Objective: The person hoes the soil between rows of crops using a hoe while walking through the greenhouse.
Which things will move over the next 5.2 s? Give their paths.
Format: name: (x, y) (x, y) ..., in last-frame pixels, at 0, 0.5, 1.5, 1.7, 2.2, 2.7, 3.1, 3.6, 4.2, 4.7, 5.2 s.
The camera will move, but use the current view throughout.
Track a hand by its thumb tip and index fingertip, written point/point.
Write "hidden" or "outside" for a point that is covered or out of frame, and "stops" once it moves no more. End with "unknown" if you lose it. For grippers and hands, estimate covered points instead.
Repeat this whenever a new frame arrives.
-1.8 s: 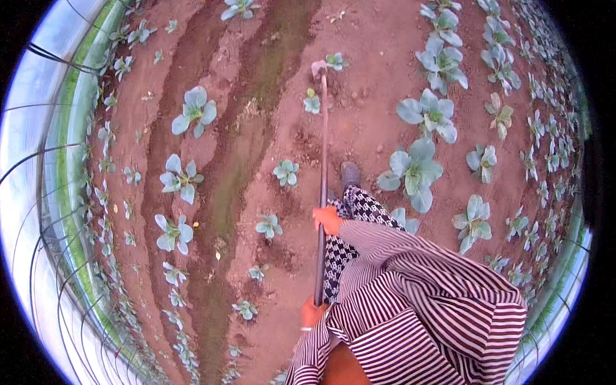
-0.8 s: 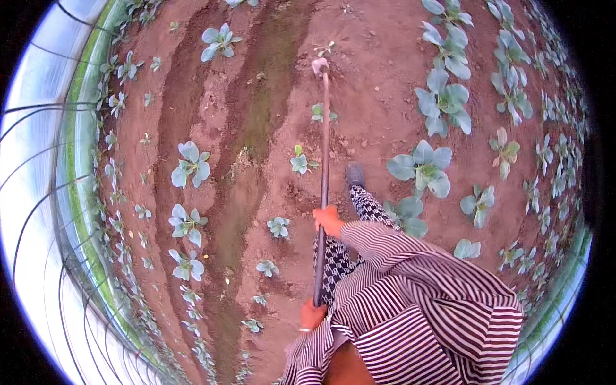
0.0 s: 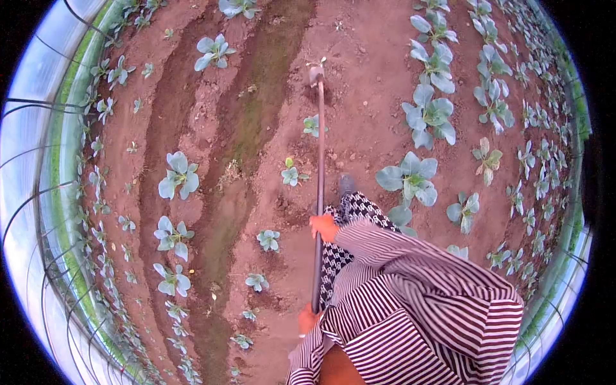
long-handled hoe: (321, 185) (322, 80) outside outside (371, 4) (372, 9) outside outside outside outside outside
left hand: (323, 311)/(315, 304) (325, 227)/(316, 226) (376, 55)/(367, 61) (388, 34)/(380, 41) (423, 46)/(414, 54) (420, 51)/(413, 59) (403, 40)/(396, 45) outside outside outside outside
right hand: (310, 220)/(311, 224) (310, 113)/(316, 116) outside outside (371, 18)/(376, 20) (372, 27)/(375, 29) outside outside outside outside outside

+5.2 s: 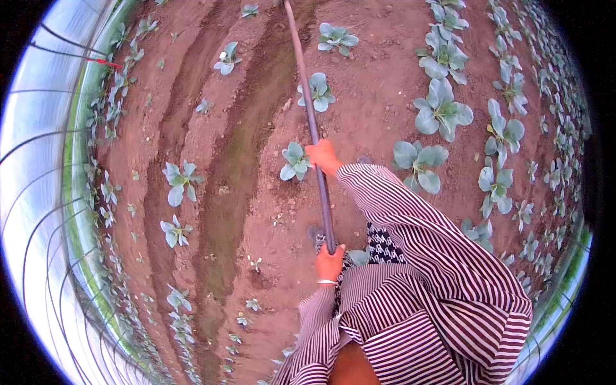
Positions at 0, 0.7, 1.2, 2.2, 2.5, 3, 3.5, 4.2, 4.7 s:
long-handled hoe: (311, 116) (322, 121) (328, 159) (363, 44) (352, 28) (359, 47) outside outside outside
left hand: (342, 246)/(333, 250) (343, 252)/(335, 253) (327, 283)/(320, 281) (400, 121)/(390, 130) (385, 126)/(375, 134) (386, 124)/(375, 128) (387, 22)/(377, 25) (412, 32)/(405, 36) (410, 14)/(401, 17)
right hand: (308, 149)/(310, 156) (316, 155)/(320, 162) (316, 192)/(317, 198) (356, 72)/(360, 75) (350, 50)/(355, 53) (350, 81)/(353, 83) outside outside outside/(377, 1)

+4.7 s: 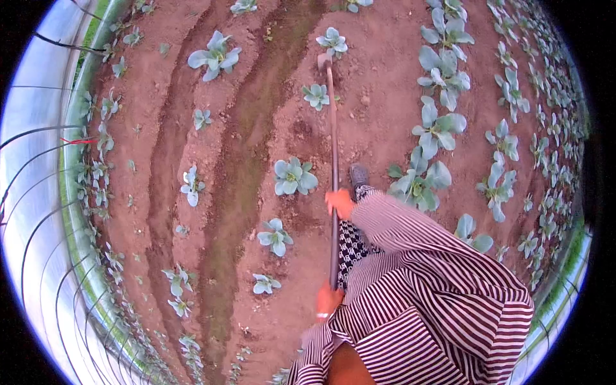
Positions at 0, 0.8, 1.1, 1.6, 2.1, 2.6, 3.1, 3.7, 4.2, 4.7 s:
long-handled hoe: (335, 166) (356, 14) (371, 63) (366, 33) (357, 49) outside outside outside outside outside
left hand: (340, 289)/(332, 284) (395, 132)/(387, 134) (416, 166)/(404, 168) (395, 131)/(386, 132) (375, 174)/(366, 174) (408, 18)/(402, 20) (431, 37)/(420, 40) (427, 23)/(416, 26) outside outside
right hand: (325, 196)/(328, 201) (353, 40)/(357, 44) (363, 96)/(367, 102) (359, 57)/(363, 61) (348, 78)/(351, 82) outside (382, 6)/(386, 8) (382, 14)/(387, 16) outside outside

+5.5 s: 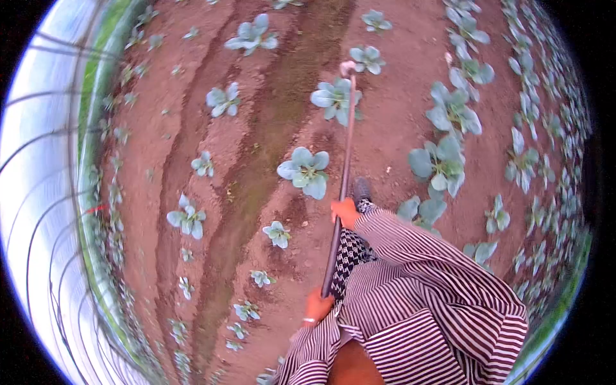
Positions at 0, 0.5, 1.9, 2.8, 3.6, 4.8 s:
long-handled hoe: (346, 175) (349, 75) (380, 84) (410, 8) (404, 5) outside
left hand: (332, 297)/(327, 291) (350, 219)/(341, 216) (404, 200)/(393, 194) (446, 52)/(439, 54) (440, 48)/(430, 49) outside
right hand: (331, 205)/(334, 209) (339, 108)/(342, 111) (374, 122)/(377, 124) (406, 24)/(409, 26) (400, 20)/(403, 22) outside

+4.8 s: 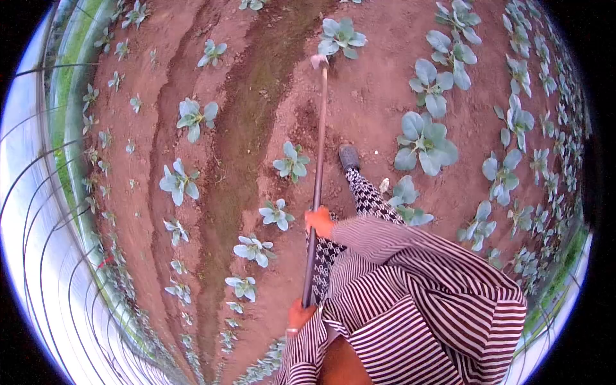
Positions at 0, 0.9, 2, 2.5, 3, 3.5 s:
long-handled hoe: (319, 180) (320, 182) (376, 60) (368, 69) outside (392, 3)
left hand: (314, 305)/(308, 302) (316, 304)/(314, 302) (378, 197)/(366, 194) (381, 187)/(366, 195) (400, 49)/(391, 50) (433, 77)/(419, 75)
right hand: (307, 214)/(310, 220) (309, 218)/(311, 219) (364, 87)/(367, 91) (354, 109)/(356, 112) outside (386, 21)/(390, 22)

